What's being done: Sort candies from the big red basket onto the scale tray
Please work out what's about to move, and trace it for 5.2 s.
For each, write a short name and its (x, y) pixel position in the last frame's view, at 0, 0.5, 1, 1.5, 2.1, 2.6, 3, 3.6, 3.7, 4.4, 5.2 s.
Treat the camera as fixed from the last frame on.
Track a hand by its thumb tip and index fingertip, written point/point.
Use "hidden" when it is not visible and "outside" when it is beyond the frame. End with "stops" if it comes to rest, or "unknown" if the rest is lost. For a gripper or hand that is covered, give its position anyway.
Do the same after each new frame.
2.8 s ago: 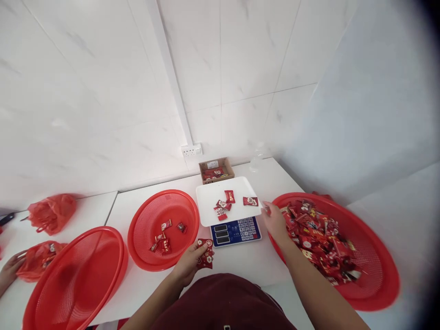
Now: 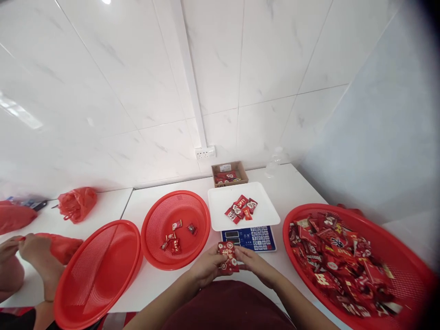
red candy packets with round white prints: (228, 258) (237, 271) (240, 266) (279, 253) (279, 247) (280, 247) (289, 247) stops
red plastic basket: (176, 229) (176, 229) (176, 229) (176, 229) (176, 229) (176, 229) (179, 242) (141, 276) (123, 283) (117, 264) (117, 264)
red plastic basket: (98, 274) (98, 274) (98, 274) (98, 274) (98, 274) (98, 274) (101, 267) (131, 204) (139, 203) (167, 206) (179, 206)
left hand: (231, 256)/(231, 249) (237, 252)/(234, 259) (243, 260)/(244, 262) (242, 235)/(241, 219) (215, 232)/(210, 217) (152, 249)/(133, 249) (150, 237)/(141, 241) (137, 232)/(143, 222) (135, 234)/(146, 225) (189, 225)/(188, 217) (227, 217)/(232, 216)
right hand: (234, 248)/(225, 248) (233, 253)/(230, 269) (236, 257)/(233, 272) (271, 251)/(272, 257) (272, 246)/(273, 252) (272, 247)/(273, 254) (281, 244)/(278, 247) stops

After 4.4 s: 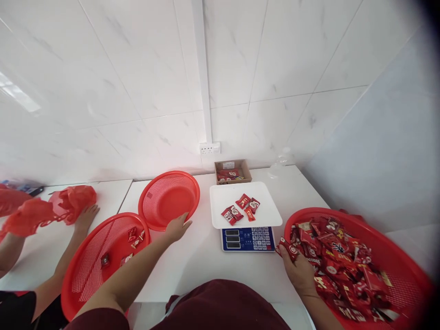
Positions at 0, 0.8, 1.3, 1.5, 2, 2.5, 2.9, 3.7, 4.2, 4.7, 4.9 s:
red candy packets with round white prints: (289, 249) (288, 249) (288, 249) (287, 249) (288, 250) (288, 250) (286, 250) (228, 249) (230, 254) (227, 251) (227, 251)
red plastic basket: (169, 201) (180, 201) stops
dark red candy with white label: (254, 204) (254, 204) (254, 204) (254, 204) (260, 206) (223, 191) hidden hidden hidden hidden hidden
small red and white square candy: (228, 215) (229, 213) (197, 202) (186, 198) stops
small orange-red candy: hidden hidden hidden hidden hidden hidden hidden hidden hidden (309, 236) (271, 209)
small orange-red candy: hidden hidden hidden hidden hidden hidden hidden hidden hidden (324, 244) (279, 222)
left hand: (190, 220)/(188, 213) (229, 215)/(233, 214) (203, 198)/(204, 193) (234, 211)/(231, 201) (263, 213)/(261, 204) (227, 192)/(226, 194) (207, 220)/(205, 214) (232, 239)/(233, 242) (243, 255)/(236, 248) (238, 251)/(232, 246) (237, 249)/(232, 245)
right hand: (281, 246)/(279, 248) (280, 247)/(279, 250) (281, 247)/(278, 251) (281, 246)/(279, 253) (281, 246)/(279, 254) (280, 248)/(279, 254) (277, 246)/(275, 250) (302, 257)/(302, 254) (295, 257)/(299, 251) (310, 243)/(312, 243) (284, 219)/(282, 212)

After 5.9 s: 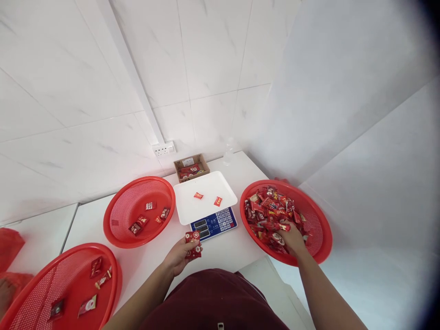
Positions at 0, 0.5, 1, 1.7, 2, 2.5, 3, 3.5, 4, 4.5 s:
red candy packets with round white prints: (193, 245) (191, 245) (181, 253) (181, 250) (179, 252) (181, 252) (181, 252) (181, 253) (190, 250) (189, 251)
handful of red wrapped candies: (283, 226) (250, 213) (215, 199) (213, 201) (213, 199) (210, 199) stops
left hand: (201, 239)/(197, 238) (198, 240)/(195, 239) (187, 245)/(184, 244) (186, 245)/(183, 243) (185, 246)/(183, 245) (186, 246)/(184, 244) (187, 245)/(185, 244) (186, 243)/(185, 243) (195, 242)/(193, 241) (194, 250)/(193, 241)

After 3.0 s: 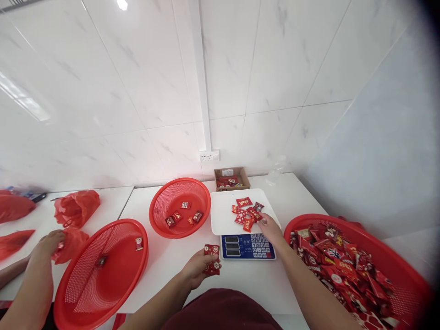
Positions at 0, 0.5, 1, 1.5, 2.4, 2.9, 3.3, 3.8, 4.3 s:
red candy packets with round white prints: (212, 259) (212, 260) (221, 261) (219, 262) (214, 262) (218, 264) (212, 266) (231, 265) (235, 274)
left hand: (220, 255)/(216, 253) (219, 252)/(216, 252) (228, 255)/(224, 253) (226, 263)/(224, 254) (220, 256)/(218, 253) (222, 259)/(222, 254) (217, 260)/(217, 256) (238, 257)/(235, 256) (238, 265)/(236, 267)
right hand: (258, 220)/(257, 213) (271, 223)/(267, 219) (308, 282)/(305, 277) (320, 270)/(322, 266) (246, 228)/(245, 221) (244, 226)/(247, 219) (265, 231)/(268, 225) (269, 263)/(267, 266) (230, 271)/(227, 278)

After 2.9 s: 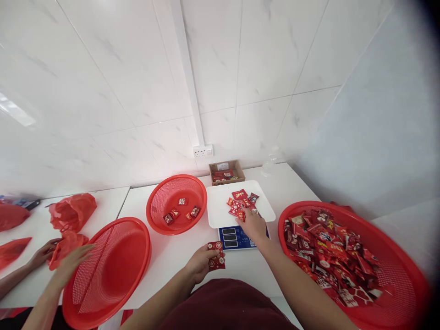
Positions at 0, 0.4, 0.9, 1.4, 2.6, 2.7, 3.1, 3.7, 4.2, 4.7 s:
red candy packets with round white prints: (216, 256) (211, 258) (228, 256) (232, 264) (292, 246) stops
red plastic basket: (107, 272) (107, 272) (107, 272) (107, 272) (127, 210) (138, 205) (172, 208) (178, 215) stops
red plastic basket: (177, 204) (177, 204) (177, 204) (177, 204) (157, 268) (137, 280) (104, 260) (99, 253) stops
handful of red wrapped candies: (242, 204) (242, 204) (242, 204) (242, 204) (242, 204) (242, 204) (242, 204) (242, 204) (246, 198) (231, 192)
left hand: (220, 251)/(220, 246) (214, 253)/(214, 248) (234, 248)/(232, 247) (234, 256)/(233, 257) (137, 232)/(140, 224) (134, 233)/(142, 225) (150, 228)/(159, 222) (230, 224)/(228, 206) (264, 212)/(256, 194) (237, 191)/(234, 190)
right hand: (240, 218)/(243, 210) (260, 221)/(262, 215) (264, 251)/(263, 253) (226, 261)/(225, 268) (286, 242)/(285, 244) stops

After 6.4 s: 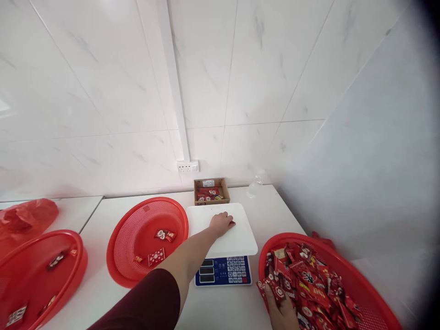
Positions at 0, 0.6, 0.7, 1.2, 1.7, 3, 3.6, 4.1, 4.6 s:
red candy packets with round white prints: hidden (271, 292) (271, 293) (272, 295) (209, 299) (193, 303) (188, 303) (185, 304) (166, 312)
red plastic basket: (148, 242) (148, 242) (148, 244) (141, 254) stops
few red wrapped candies: hidden hidden hidden hidden hidden (298, 282) (280, 284) (315, 294) hidden
left hand: (235, 224)/(233, 222) (177, 258)/(174, 246) (170, 277)/(171, 266) (133, 301)/(140, 279) (214, 281)/(218, 286) (203, 287)/(202, 288) (198, 288)/(197, 289) (194, 290)/(194, 289) (176, 298)/(177, 298)

